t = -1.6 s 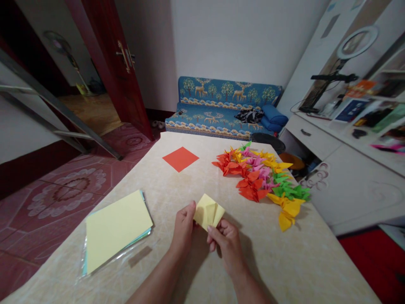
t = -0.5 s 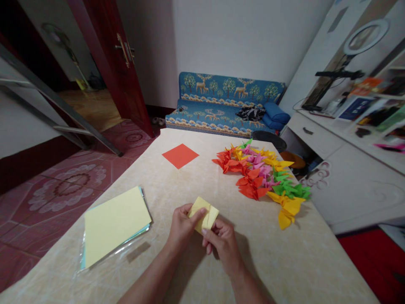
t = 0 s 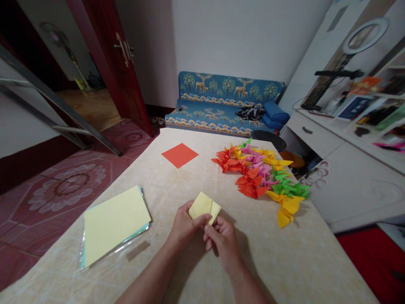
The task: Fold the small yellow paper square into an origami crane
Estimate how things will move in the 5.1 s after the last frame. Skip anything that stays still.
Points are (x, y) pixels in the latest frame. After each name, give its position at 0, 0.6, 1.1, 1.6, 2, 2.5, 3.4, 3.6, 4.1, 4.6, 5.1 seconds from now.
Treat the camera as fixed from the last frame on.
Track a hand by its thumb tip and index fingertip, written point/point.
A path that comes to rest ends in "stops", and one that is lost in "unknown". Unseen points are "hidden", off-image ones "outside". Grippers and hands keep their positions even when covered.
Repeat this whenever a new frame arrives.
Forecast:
folded pale yellow origami paper: (205, 209) (204, 215) (211, 206) (211, 214) (213, 219) (215, 226) (214, 222) (213, 220) (212, 220) (216, 224) (216, 226)
left hand: (211, 215)/(207, 209) (202, 206)/(202, 216) (206, 209)/(207, 217) (207, 210)/(207, 203) (214, 220)/(210, 205) (211, 223)/(212, 207) (207, 211)/(207, 203) (207, 210)/(207, 205) (209, 213)/(209, 207) (215, 228)/(216, 220) (216, 226)/(220, 222)
right hand: (204, 225)/(206, 229) (201, 230)/(203, 234) (212, 218)/(210, 221) (218, 217)/(220, 217) (213, 222)/(216, 219) (223, 215)/(221, 224) (226, 214)/(223, 220) (229, 213)/(224, 219) (224, 217)/(224, 215) (225, 219)/(224, 214) (220, 227)/(220, 217)

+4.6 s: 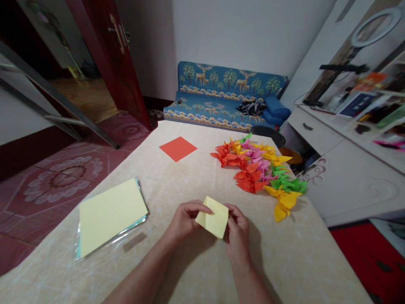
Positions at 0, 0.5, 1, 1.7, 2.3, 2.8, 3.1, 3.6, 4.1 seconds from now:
folded pale yellow origami paper: (213, 217) (213, 219) (212, 217) (204, 213) (208, 220) (207, 219) (209, 223) (210, 225) (213, 226)
left hand: (213, 221)/(214, 213) (213, 219)/(217, 215) (207, 223)/(214, 207) (201, 212)/(205, 204) (207, 217)/(212, 209) (204, 217)/(210, 212) (211, 223)/(215, 207) (213, 227)/(218, 215) (212, 226)/(218, 225)
right hand: (223, 212)/(222, 208) (217, 220)/(218, 210) (216, 215)/(216, 211) (214, 219)/(214, 204) (212, 220)/(214, 204) (214, 223)/(213, 211) (218, 222)/(212, 215) (214, 224)/(208, 217) (215, 214)/(213, 216)

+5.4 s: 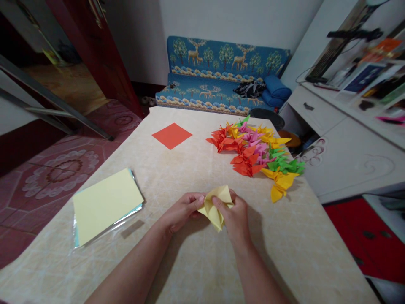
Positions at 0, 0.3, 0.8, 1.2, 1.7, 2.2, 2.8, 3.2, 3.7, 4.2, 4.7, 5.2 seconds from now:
left hand: (207, 198)/(213, 207) (210, 200)/(215, 210) (210, 196)/(216, 207) (211, 196)/(213, 207) (210, 197)/(209, 208) (211, 198)/(211, 210) (214, 207)/(214, 213) (209, 203)/(213, 209) (209, 201)/(214, 204) (211, 202)/(214, 209) stops

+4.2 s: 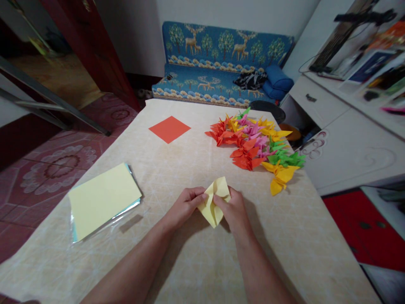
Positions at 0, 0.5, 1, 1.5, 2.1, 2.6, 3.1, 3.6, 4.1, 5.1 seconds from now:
left hand: (210, 196)/(213, 203) (213, 199)/(216, 205) (212, 197)/(215, 206) (212, 198)/(213, 207) (211, 198)/(213, 207) (211, 198)/(214, 206) (213, 201)/(217, 201) (215, 203)/(219, 199) (215, 206)/(219, 199) (213, 197)/(213, 205)
right hand: (214, 195)/(213, 190) (212, 196)/(212, 190) (212, 198)/(212, 191) (211, 199)/(212, 192) (210, 199)/(211, 193) (210, 201)/(211, 193) (212, 207)/(212, 193) (210, 196)/(211, 195) (210, 194)/(211, 194) (213, 197)/(213, 193)

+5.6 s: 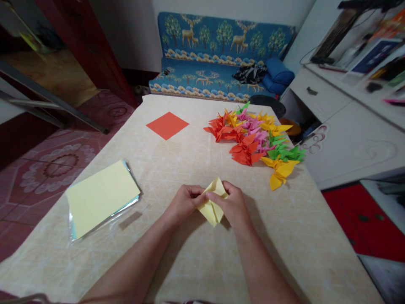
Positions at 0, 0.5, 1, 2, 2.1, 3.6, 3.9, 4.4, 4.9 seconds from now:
folded pale yellow origami paper: (213, 201) (212, 206) (215, 203) (216, 207) (216, 207) (199, 175) stops
left hand: (212, 196)/(214, 200) (213, 200)/(215, 204) (212, 197)/(213, 188) (213, 199)/(219, 199) (214, 200)/(219, 200) (196, 180)/(198, 175) (202, 183)/(204, 179) (202, 182)/(202, 176) (205, 184)/(201, 176)
right hand: (209, 194)/(212, 190) (215, 188)/(214, 191) (219, 184)/(218, 187) (213, 188)/(215, 188) (216, 187)/(215, 188) (205, 190)/(203, 188) (210, 186)/(207, 186) (212, 185)/(211, 186) (209, 187)/(210, 184)

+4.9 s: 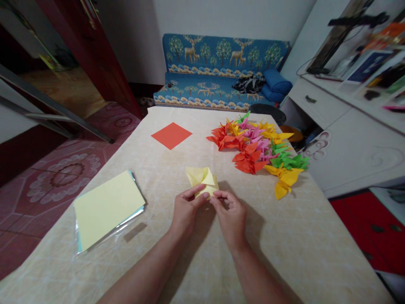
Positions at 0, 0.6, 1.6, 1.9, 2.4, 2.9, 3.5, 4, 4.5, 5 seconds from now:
folded pale yellow origami paper: (203, 182) (203, 182) (207, 183) (207, 188) (210, 193) (209, 193) (210, 185) (212, 185) (219, 184) (213, 185)
left hand: (209, 194)/(205, 185) (208, 193)/(205, 185) (205, 192)/(199, 187) (202, 188)/(194, 182) (208, 193)/(205, 186) (206, 192)/(206, 192) (205, 190)/(202, 194) (211, 193)/(210, 195) (201, 189)/(198, 198) (215, 196)/(212, 194)
right hand: (214, 197)/(214, 194) (215, 196)/(214, 197) (213, 198)/(221, 192) (212, 199)/(221, 192) (210, 199)/(222, 183) (208, 199)/(216, 185) (205, 194)/(205, 193) (214, 191)/(215, 197) (223, 188)/(224, 196) (215, 193)/(215, 194)

